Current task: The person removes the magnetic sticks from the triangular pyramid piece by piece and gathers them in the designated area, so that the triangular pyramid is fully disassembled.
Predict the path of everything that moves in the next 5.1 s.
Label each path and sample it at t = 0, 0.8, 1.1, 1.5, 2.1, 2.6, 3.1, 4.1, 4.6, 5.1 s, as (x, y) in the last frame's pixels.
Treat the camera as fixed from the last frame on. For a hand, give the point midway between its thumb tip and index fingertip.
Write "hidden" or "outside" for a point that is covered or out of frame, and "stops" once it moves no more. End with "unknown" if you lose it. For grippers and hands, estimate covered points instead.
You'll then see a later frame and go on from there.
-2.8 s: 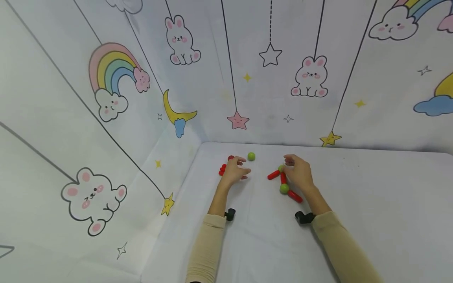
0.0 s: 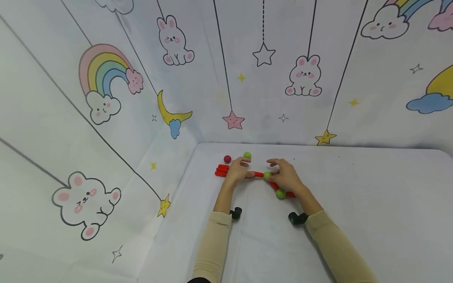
red magnetic stick: (257, 175) (238, 165) (230, 166) (218, 171) (217, 179) stops
red magnetic stick: (291, 194) (291, 194) (291, 194) (291, 194) (291, 194) (291, 194) (295, 197) (274, 200) (267, 195) (262, 191)
left hand: (254, 168) (234, 160) (226, 161) (213, 165) (214, 171) (215, 171) (215, 170) (218, 164) (252, 175) (263, 182)
right hand: (269, 171) (270, 172) (270, 172) (270, 171) (271, 170) (279, 179) (278, 184) (279, 183) (276, 180) (273, 178)

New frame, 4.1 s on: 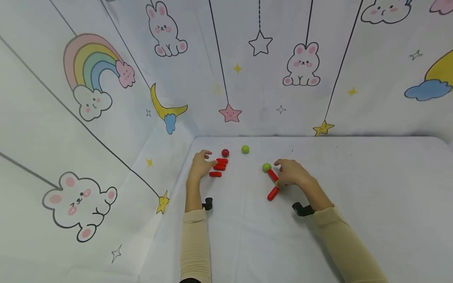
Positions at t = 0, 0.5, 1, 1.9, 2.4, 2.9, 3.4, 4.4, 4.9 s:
red magnetic stick: (273, 193) (267, 189) (261, 185) (261, 183) (261, 183) (237, 178) (218, 177) stops
green magnetic ball: (279, 185) (276, 183) (272, 182) stops
left hand: (215, 158) (250, 169) (262, 175) (260, 175) (259, 176) (236, 173) (217, 171) (210, 170) (211, 168)

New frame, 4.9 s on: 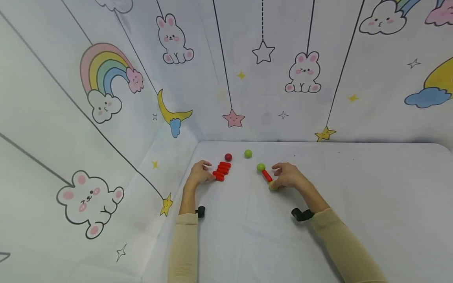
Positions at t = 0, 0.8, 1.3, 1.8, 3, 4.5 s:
red magnetic stick: (267, 176) (268, 181) (267, 183) stops
green magnetic ball: (261, 167) (257, 181) (257, 183) (258, 184) (246, 175) (259, 151)
left hand: (214, 171) (245, 173) (258, 177) (261, 178) (248, 170) (262, 149)

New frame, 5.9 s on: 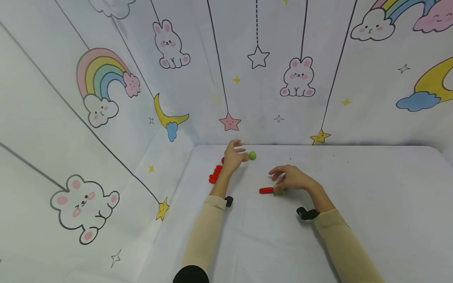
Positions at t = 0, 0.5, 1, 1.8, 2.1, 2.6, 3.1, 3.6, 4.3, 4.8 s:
red magnetic stick: (266, 190) (267, 190) (258, 187) (250, 189) (245, 190) (217, 182) (212, 183) stops
green magnetic ball: (278, 190) (278, 189) (270, 189) (260, 191) (261, 191) (263, 190) (262, 190) (262, 190) (264, 188) (264, 185)
left hand: (246, 147) (239, 154) (243, 168) (246, 178) (243, 178) (215, 172) (207, 175) stops
right hand: (274, 183) (275, 181) (268, 181) (259, 184) (261, 184) (263, 183) (262, 183) (262, 184) (263, 181) (264, 179)

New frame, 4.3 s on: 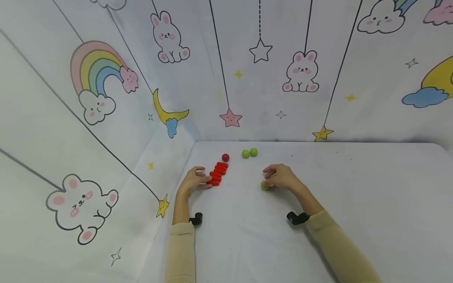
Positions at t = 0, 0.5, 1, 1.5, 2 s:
green magnetic ball: (265, 186) (265, 182) (266, 171) (265, 160) (265, 155)
left hand: (209, 173) (208, 172) (208, 168) (217, 166) (219, 167)
right hand: (265, 179) (265, 177) (266, 167) (265, 157) (265, 153)

